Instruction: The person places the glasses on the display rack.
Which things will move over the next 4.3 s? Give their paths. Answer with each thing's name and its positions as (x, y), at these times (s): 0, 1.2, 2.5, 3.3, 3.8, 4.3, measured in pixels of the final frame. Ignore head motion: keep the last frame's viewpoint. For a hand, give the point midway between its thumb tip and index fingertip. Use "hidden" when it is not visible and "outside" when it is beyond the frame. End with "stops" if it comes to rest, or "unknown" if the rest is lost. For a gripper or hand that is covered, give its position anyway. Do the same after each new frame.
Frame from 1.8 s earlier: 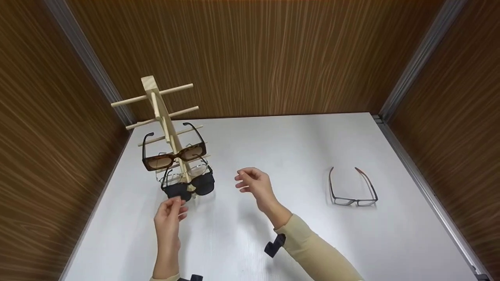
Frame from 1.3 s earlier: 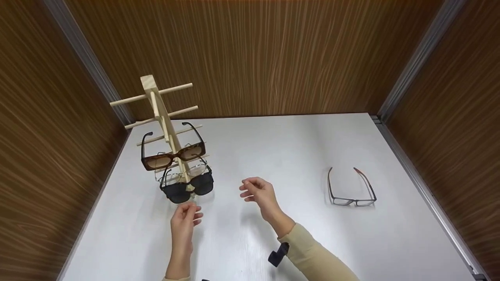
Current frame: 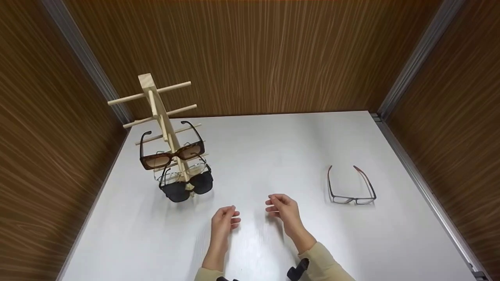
left hand: (238, 205) (275, 202) (312, 204) (319, 196) (322, 191) (326, 189)
right hand: (274, 195) (310, 201) (354, 200) (379, 198) (380, 195) (378, 192)

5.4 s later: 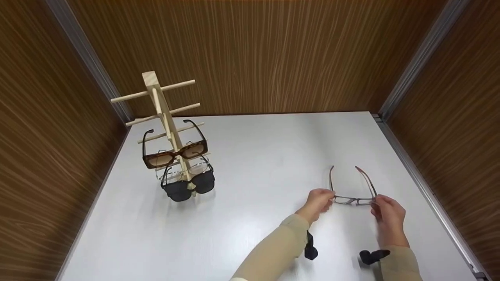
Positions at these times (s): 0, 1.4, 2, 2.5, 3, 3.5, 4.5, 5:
thin gray eyeglasses with orange temple tips: (355, 199) (339, 198) (335, 197) (330, 192) (327, 189) (317, 186) (298, 182) (285, 180)
left hand: (338, 191) (322, 188) (318, 187) (314, 182) (309, 179) (299, 175) (277, 172) (264, 170)
right hand: (380, 193) (364, 193) (361, 190) (358, 188) (354, 185) (345, 181) (324, 175) (313, 173)

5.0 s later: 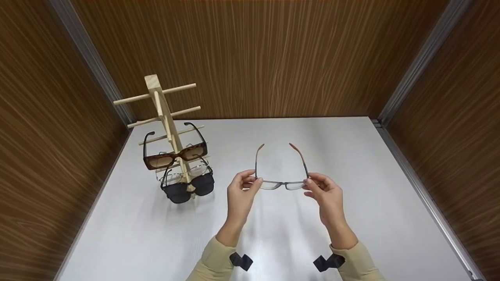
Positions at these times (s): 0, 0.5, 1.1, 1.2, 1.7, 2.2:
thin gray eyeglasses with orange temple tips: (284, 183) (273, 181) (261, 180) (260, 179) (249, 177) (239, 176)
left hand: (263, 173) (251, 172) (236, 173) (234, 173) (221, 173) (210, 175)
right hand: (311, 176) (302, 173) (291, 169) (289, 168) (279, 163) (269, 161)

